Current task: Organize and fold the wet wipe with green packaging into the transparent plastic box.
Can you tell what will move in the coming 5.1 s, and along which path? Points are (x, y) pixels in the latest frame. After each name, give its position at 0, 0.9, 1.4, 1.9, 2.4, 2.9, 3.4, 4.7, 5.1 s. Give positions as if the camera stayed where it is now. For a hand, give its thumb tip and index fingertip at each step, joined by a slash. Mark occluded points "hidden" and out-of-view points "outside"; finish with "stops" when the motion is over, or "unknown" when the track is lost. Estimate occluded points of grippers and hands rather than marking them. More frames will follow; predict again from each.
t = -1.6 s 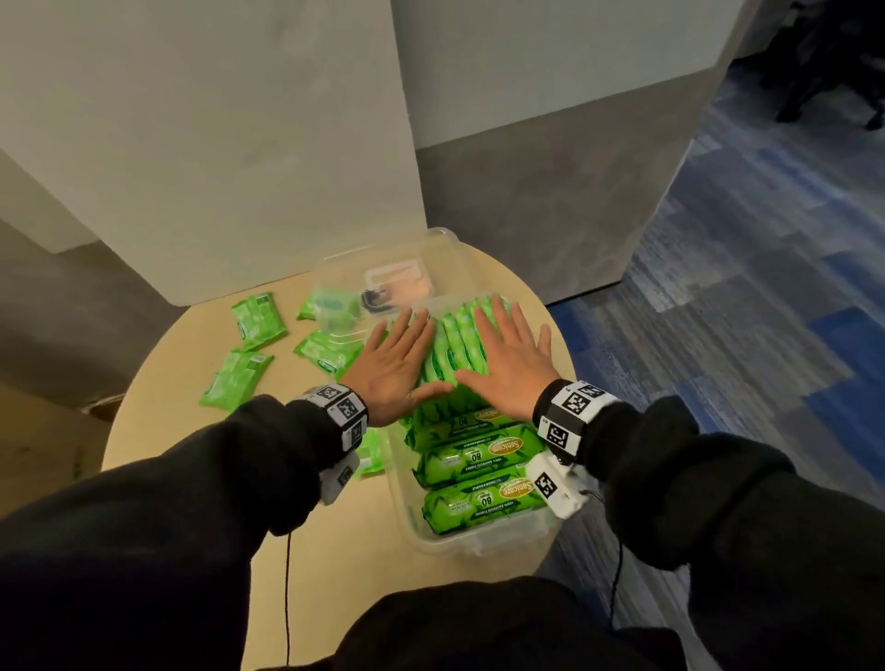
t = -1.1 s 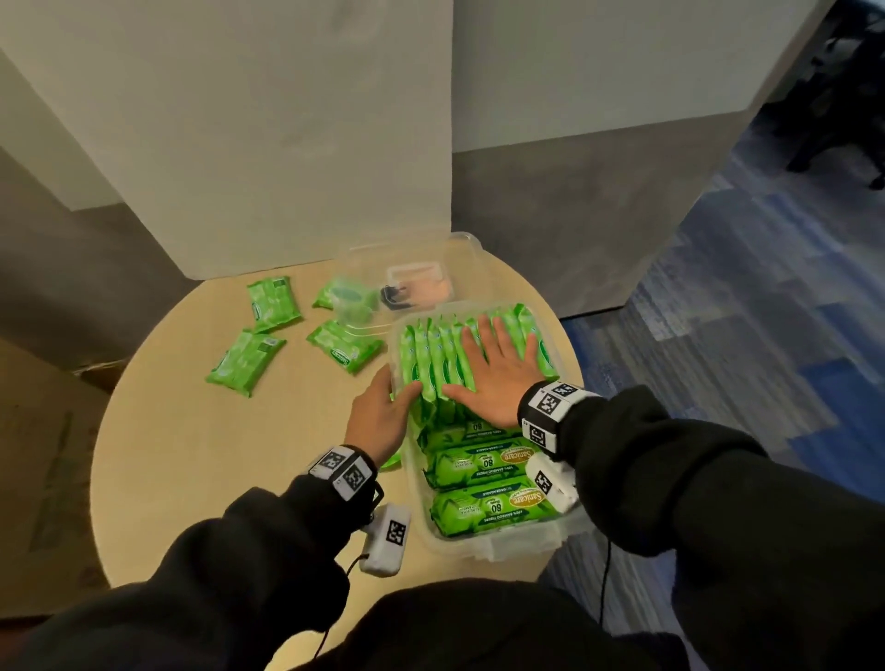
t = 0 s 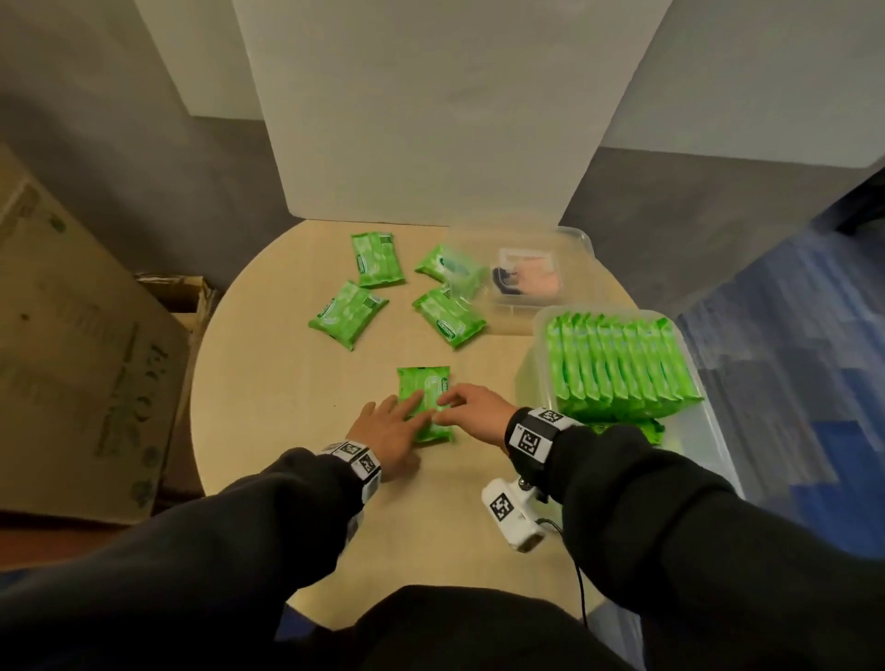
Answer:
small green wet wipe pack: (425, 401) (351, 395) (345, 378) (378, 351) (420, 388) (428, 387) (439, 400) (461, 418) (610, 397)
small green wet wipe pack: (378, 259) (378, 259) (378, 259) (378, 259) (378, 259) (377, 255) (379, 264) (391, 377) (535, 356)
small green wet wipe pack: (449, 315) (445, 320) (426, 345) (435, 352) stops
small green wet wipe pack: (348, 314) (348, 314) (348, 314) (353, 308) (359, 331) stops
left hand: (418, 454)/(432, 406) (358, 434)/(340, 405) (347, 412)/(342, 376) (342, 306)/(341, 294) (352, 363)/(353, 328) (373, 292)/(387, 254) (365, 290)/(371, 288) (392, 377)/(401, 367) (535, 363)/(546, 341)
right hand: (431, 416)/(436, 402) (421, 369)/(440, 337) (420, 380)/(429, 350) (386, 356)/(388, 352) (420, 392)/(420, 386) (411, 390)/(424, 380) (416, 405)/(439, 389) (453, 404)/(458, 397) (590, 373)/(587, 366)

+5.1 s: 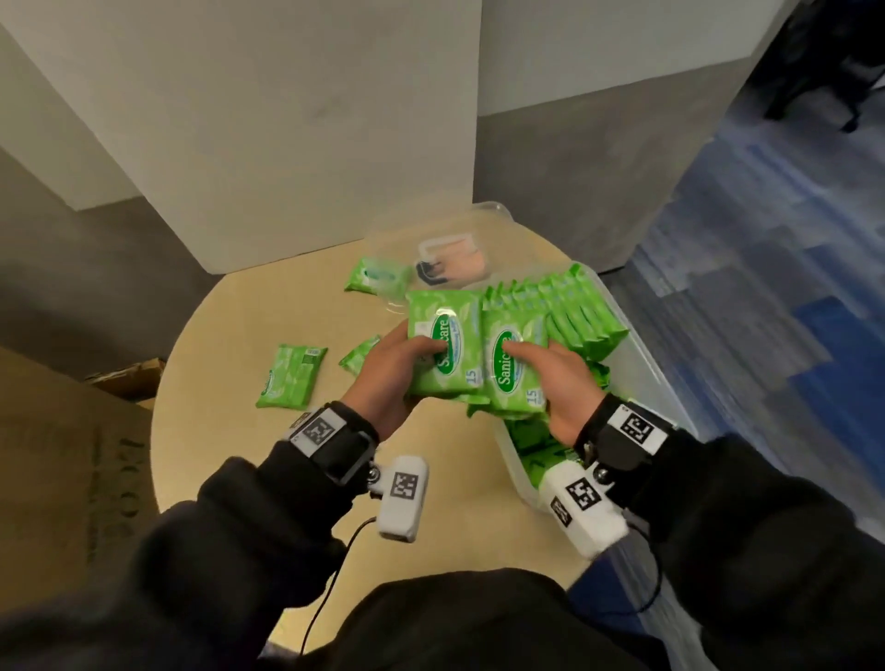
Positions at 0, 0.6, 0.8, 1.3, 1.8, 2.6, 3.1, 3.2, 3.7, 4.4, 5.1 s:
small green wet wipe pack: (514, 362) (572, 298) (574, 299) stops
small green wet wipe pack: (445, 343) (517, 312) (517, 314) stops
left hand: (443, 351)/(451, 325) (520, 315)/(468, 280) (524, 319)/(460, 263) (553, 320)/(516, 279) (556, 327)/(518, 287) (554, 312)/(526, 271) (561, 311)/(528, 277) (560, 311)/(527, 277) (559, 308)/(514, 265) (372, 370)/(370, 362) (319, 405)/(293, 369)
right hand: (496, 344)/(501, 336) (574, 289)/(582, 259) (574, 293)/(577, 242) (543, 304)/(534, 266) (545, 308)/(535, 271) (536, 294)/(524, 266) (538, 298)/(525, 265) (538, 299)/(524, 266) (558, 276)/(549, 244) (419, 301)/(412, 324) (364, 406)/(372, 351)

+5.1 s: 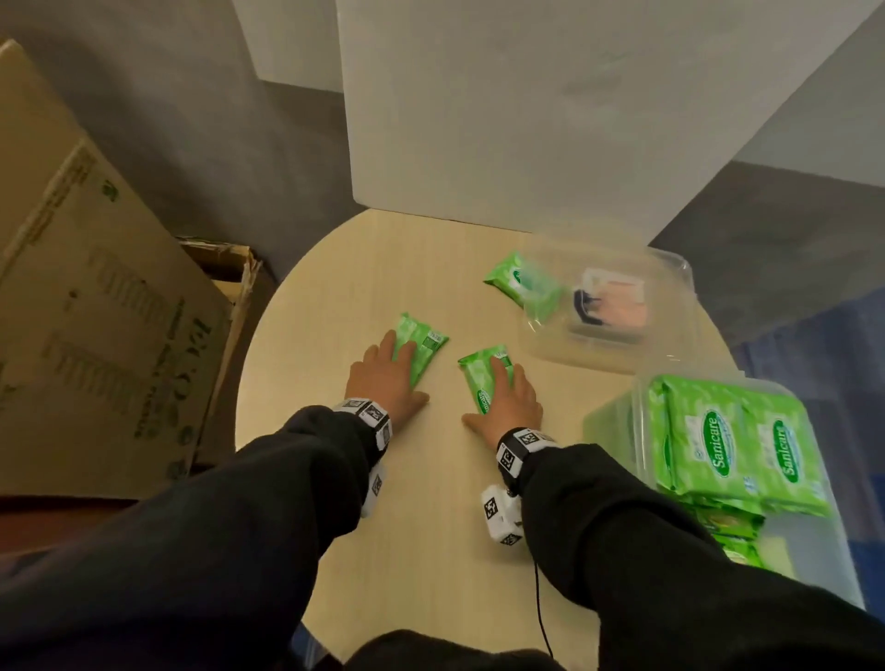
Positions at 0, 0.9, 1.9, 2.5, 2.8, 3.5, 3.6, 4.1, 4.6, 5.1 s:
small green wet wipe pack: (488, 378) (476, 403) (535, 408) (527, 425) (520, 426) (515, 449) (512, 452) (500, 470) (473, 466) (444, 437)
small green wet wipe pack: (413, 349) (408, 373) (527, 398) (520, 417) (513, 418) (508, 439) (505, 443) (492, 462) (468, 447) (440, 453)
small green wet wipe pack: (524, 285) (524, 285) (524, 285) (522, 281) (509, 276) (463, 298) (463, 312) (444, 388) (430, 438) (437, 470)
left hand: (424, 397)/(409, 346) (399, 378)/(410, 369) (488, 306)/(484, 278) (484, 304)/(496, 296) (463, 325)/(466, 314) (492, 341)/(476, 328) (482, 354)/(476, 326) (439, 426)/(435, 389) (413, 456)/(426, 424) (433, 500)/(443, 399)
right hand: (465, 417)/(493, 363) (478, 411)/(473, 397) (539, 395)/(535, 391) (530, 410)/(530, 407) (520, 412)/(521, 408) (518, 434)/(519, 431) (514, 437)/(515, 435) (494, 457)/(501, 452) (463, 450)/(478, 426) (444, 495)/(444, 422)

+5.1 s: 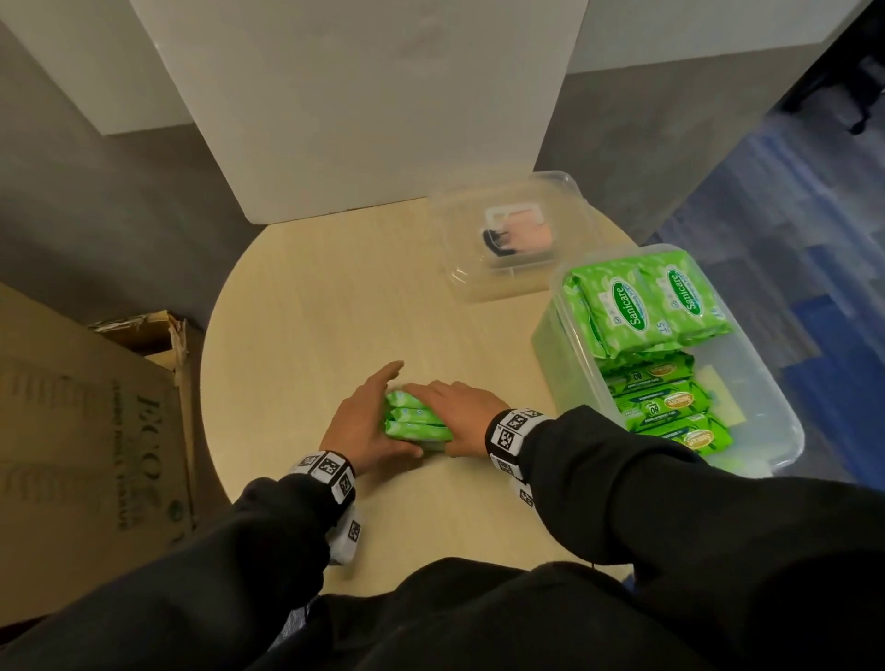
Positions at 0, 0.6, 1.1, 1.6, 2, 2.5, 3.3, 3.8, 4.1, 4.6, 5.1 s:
small green wet wipe pack: (413, 400) (420, 399) (421, 395) (524, 330) (739, 335) (704, 366) (701, 363) (726, 370) stops
small green wet wipe pack: (415, 415) (422, 412) (422, 407) (517, 342) (728, 343) (686, 367) (684, 365) (707, 374) (713, 381) stops
small green wet wipe pack: (418, 430) (422, 426) (423, 423) (518, 356) (725, 353) (678, 369) (670, 367) (685, 379) (692, 389) stops
left hand: (424, 456)/(400, 367) (429, 450)/(407, 386) (429, 438)/(414, 399) (542, 377)/(498, 285) (760, 359)/(714, 359) (782, 412)/(728, 397) (746, 375)/(717, 409) (739, 379)/(694, 375) (588, 306)/(583, 315) (488, 267)/(463, 288) (485, 253)/(475, 261)
right hand: (432, 449)/(408, 387) (444, 435)/(439, 395) (442, 435)/(442, 398) (546, 378)/(543, 331) (771, 373)/(785, 341) (746, 438)/(744, 388) (770, 434)/(746, 362) (761, 392)/(763, 349) (725, 332)/(732, 292) (669, 298)/(682, 248) (714, 279)/(709, 255)

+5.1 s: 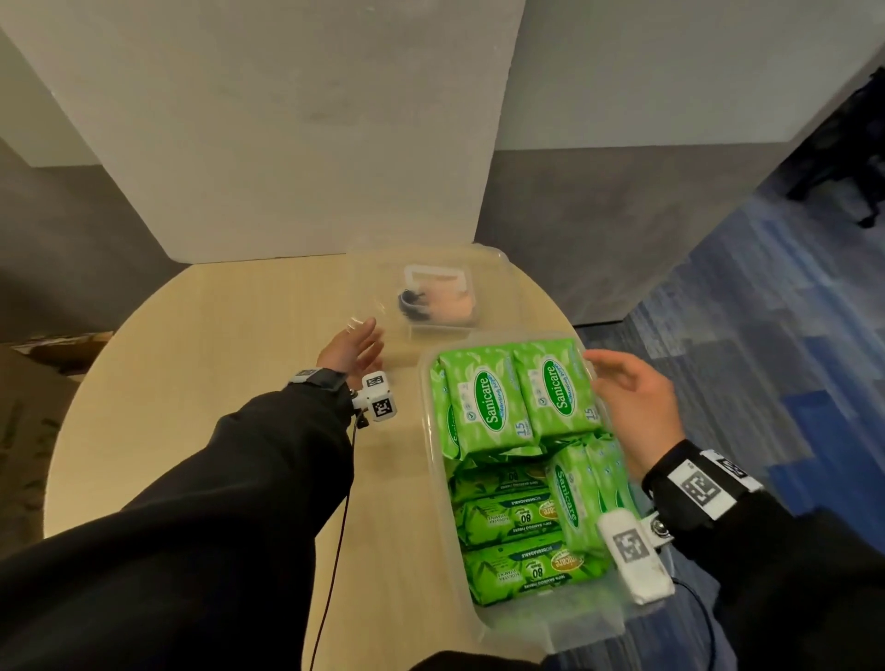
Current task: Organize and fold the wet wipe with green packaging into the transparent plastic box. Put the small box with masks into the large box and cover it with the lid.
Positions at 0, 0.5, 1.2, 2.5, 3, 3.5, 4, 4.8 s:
clear plastic lid with handle: (433, 288) (377, 256) (279, 354) (304, 336) stops
small clear box with masks: (437, 300) (437, 300) (437, 300) (384, 302) (547, 478) (561, 543) (544, 543) (534, 538)
left hand: (377, 321)/(376, 327) (318, 298)/(323, 306) (291, 408)/(317, 440) (366, 328)/(371, 332) (503, 556)/(506, 557) (529, 641)/(529, 644) (527, 631)/(512, 619) (494, 585)/(460, 476)
right hand: (591, 383)/(585, 357) (570, 378)/(563, 354) (481, 269)/(473, 274) (491, 293)/(487, 286) (548, 352)/(543, 343) (601, 543)/(560, 444) (623, 603)/(543, 457) (619, 603)/(541, 456)

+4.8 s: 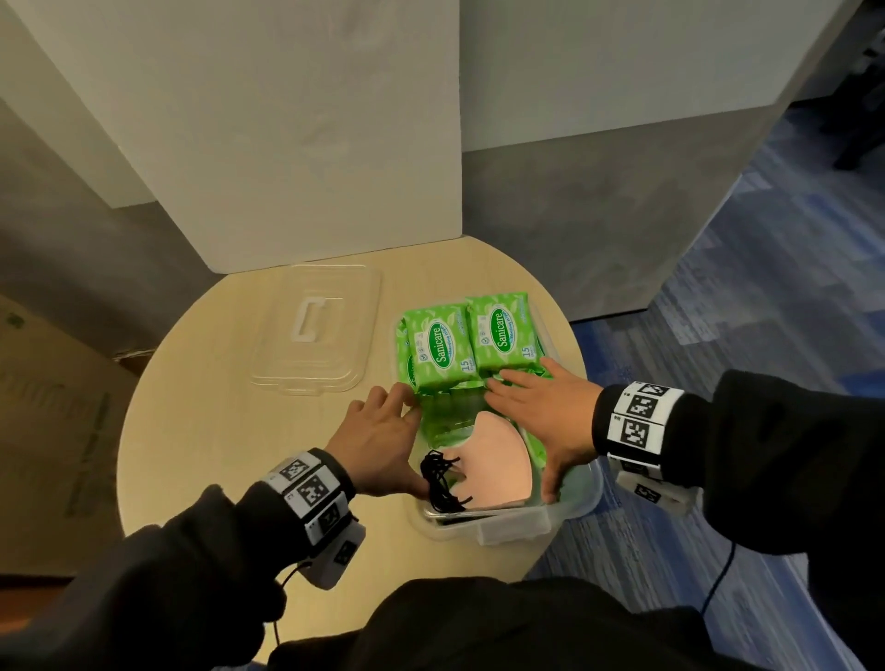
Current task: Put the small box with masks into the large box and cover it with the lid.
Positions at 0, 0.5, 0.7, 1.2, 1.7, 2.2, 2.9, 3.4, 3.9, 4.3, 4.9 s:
left hand: (438, 489)/(419, 410) (448, 512)/(418, 405) (451, 515)/(416, 408) (431, 480)/(397, 401) (415, 447)/(383, 394) (465, 370)/(447, 311) (465, 375)/(450, 316) (466, 376)/(451, 317) (343, 384)/(349, 382) (354, 394)/(358, 388) (279, 417)/(291, 390)
right hand: (544, 502)/(486, 389) (544, 501)/(481, 393) (543, 500)/(482, 392) (522, 446)/(510, 364) (512, 348)/(535, 313) (493, 346)/(476, 308) (487, 353)/(475, 313) (489, 358)/(487, 309) (500, 341)/(509, 336) (474, 366)/(476, 355) (398, 447)/(413, 423)

